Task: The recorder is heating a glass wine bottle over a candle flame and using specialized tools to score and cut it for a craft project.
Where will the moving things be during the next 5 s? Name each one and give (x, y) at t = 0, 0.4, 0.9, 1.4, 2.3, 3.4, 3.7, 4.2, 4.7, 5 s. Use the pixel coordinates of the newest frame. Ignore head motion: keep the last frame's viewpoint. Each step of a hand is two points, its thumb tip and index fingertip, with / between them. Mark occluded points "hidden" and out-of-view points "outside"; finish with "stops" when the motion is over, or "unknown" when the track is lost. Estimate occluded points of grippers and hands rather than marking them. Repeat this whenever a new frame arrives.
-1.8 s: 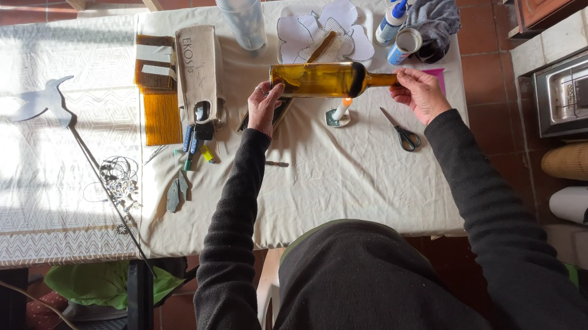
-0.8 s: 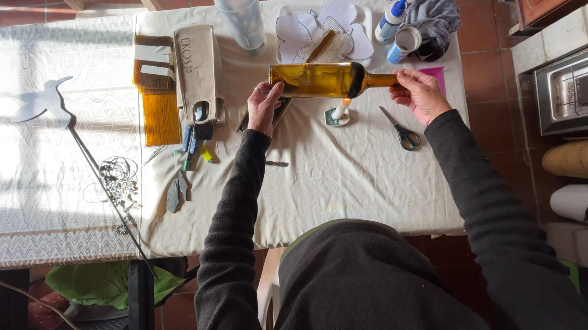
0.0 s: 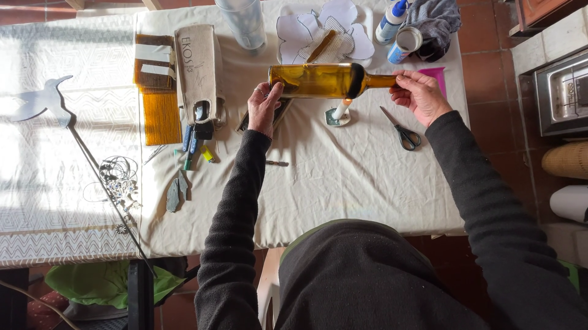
left hand: (278, 85)/(278, 84) (278, 86)/(281, 80) (278, 85)/(281, 78) (281, 88)/(283, 78) (281, 86)/(280, 73) (279, 84)/(280, 74) (276, 77)/(278, 84) (274, 70)/(277, 79) (280, 72)/(283, 76) (268, 67)/(279, 73)
right hand: (400, 77)/(393, 75) (402, 73)/(397, 78) (400, 74)/(396, 80) (400, 72)/(398, 81) (400, 72)/(398, 84) (402, 73)/(396, 78) (402, 63)/(395, 78) (405, 61)/(406, 79) (412, 57)/(410, 72) (420, 61)/(412, 79)

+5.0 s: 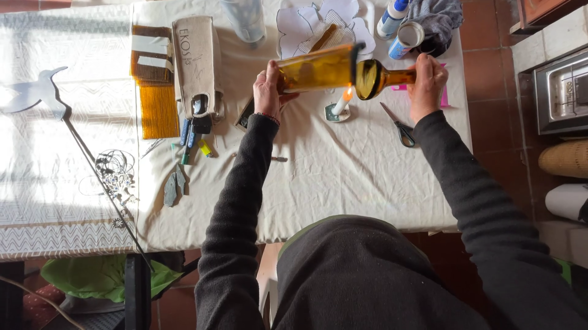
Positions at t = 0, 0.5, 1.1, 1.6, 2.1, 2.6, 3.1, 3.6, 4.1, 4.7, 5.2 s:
amber glass bottle body: (315, 71) (293, 60) (285, 51) (302, 60) (318, 78) (342, 82) (362, 104) (362, 95) (370, 110) (367, 118) (259, 146)
amber glass bottle neck piece: (382, 78) (406, 81) (380, 124) (382, 131) (377, 110) stops
left hand: (270, 61)/(280, 68) (249, 71)/(265, 70) (248, 79)/(264, 75) (260, 82)/(271, 79) (280, 91)/(270, 71) (303, 114)/(296, 99) (354, 152)/(348, 131) (387, 131)/(379, 112) (388, 148)/(398, 120) (379, 172)/(395, 136) (274, 181)/(255, 157)
right hand: (424, 55)/(416, 74) (440, 83)/(427, 96) (378, 146)/(386, 140) (388, 152)/(399, 144) (395, 190)/(408, 177) (336, 162)/(336, 141) (359, 144)/(368, 122) (373, 131)/(408, 101) (386, 153)/(412, 126) (372, 163)/(391, 166) (320, 174)/(319, 170)

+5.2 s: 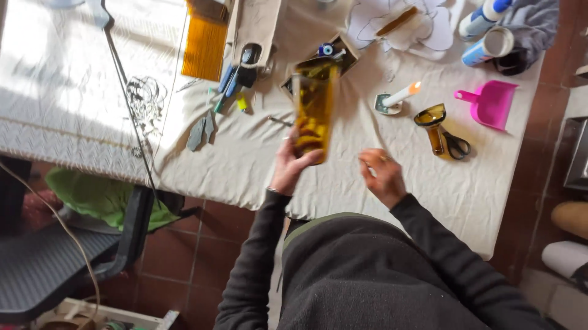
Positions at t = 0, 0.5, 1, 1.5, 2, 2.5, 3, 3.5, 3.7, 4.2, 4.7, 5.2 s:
amber glass bottle body: (314, 112) (250, 141) (220, 137) (218, 131) (220, 133) (211, 134) stops
metal pen-style glass cutter: (281, 121) (290, 128) (288, 116) (228, 88) (212, 92) stops
left hand: (318, 153)/(304, 122) (257, 171)/(230, 152) (222, 165)/(204, 141) (233, 146)/(209, 130) (233, 147)/(212, 132) (220, 142)/(209, 129) (222, 134)/(212, 120) (221, 134)/(212, 120) (220, 133)/(211, 120) stops
right hand: (363, 161)/(365, 157) (300, 135)/(293, 122) (271, 116)/(278, 116) (222, 69)/(232, 90) (204, 74)/(220, 91) (204, 78)/(221, 94) stops

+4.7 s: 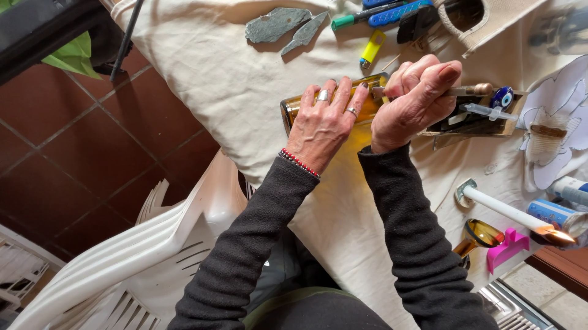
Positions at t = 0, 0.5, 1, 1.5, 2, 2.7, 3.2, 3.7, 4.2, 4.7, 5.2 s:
amber glass bottle body: (336, 104) (337, 103) (336, 104) (337, 103) (338, 101) (342, 96) (331, 90) (336, 87) (343, 87) (337, 83) (336, 81)
metal pen-style glass cutter: (432, 91) (436, 94) (440, 85) (440, 88) (442, 88) (445, 102) (496, 188) (490, 107) (455, 73) (439, 63) (436, 60)
left hand: (348, 111)/(359, 85) (349, 110)/(360, 85) (348, 110)/(360, 82) (350, 105)/(359, 79) (350, 102)/(358, 77) (353, 99)/(361, 73) (336, 125)/(335, 63) (336, 125)/(333, 64) (312, 103)/(335, 58) (312, 106)/(335, 54) (314, 110)/(335, 53)
right hand: (455, 68)/(421, 90) (462, 72)/(423, 94) (470, 61)/(427, 92) (468, 60)/(433, 85) (472, 62)/(435, 82) (477, 77)/(432, 98) (554, 204)/(495, 192) (550, 95)/(477, 112) (495, 43)/(446, 80) (467, 29)/(430, 69) (465, 27)/(426, 68)

